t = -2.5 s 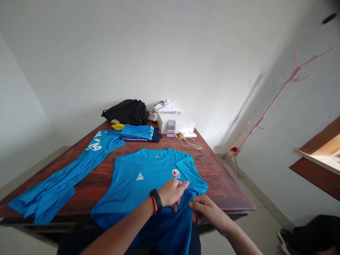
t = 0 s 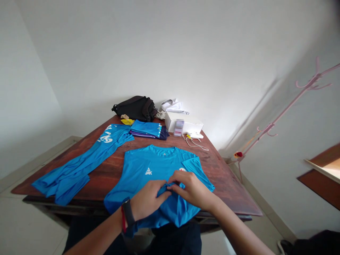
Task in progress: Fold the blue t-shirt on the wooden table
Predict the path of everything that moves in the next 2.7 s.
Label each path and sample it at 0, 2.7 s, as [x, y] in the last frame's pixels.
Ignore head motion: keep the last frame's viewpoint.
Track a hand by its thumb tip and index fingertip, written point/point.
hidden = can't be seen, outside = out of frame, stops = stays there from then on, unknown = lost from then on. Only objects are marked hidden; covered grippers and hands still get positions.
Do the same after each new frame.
blue t-shirt with red star badge: [158, 186] [171, 175]
left hand: [170, 192]/[173, 192] [104, 141]/[104, 139]
right hand: [170, 187]/[168, 187] [252, 168]/[253, 168]

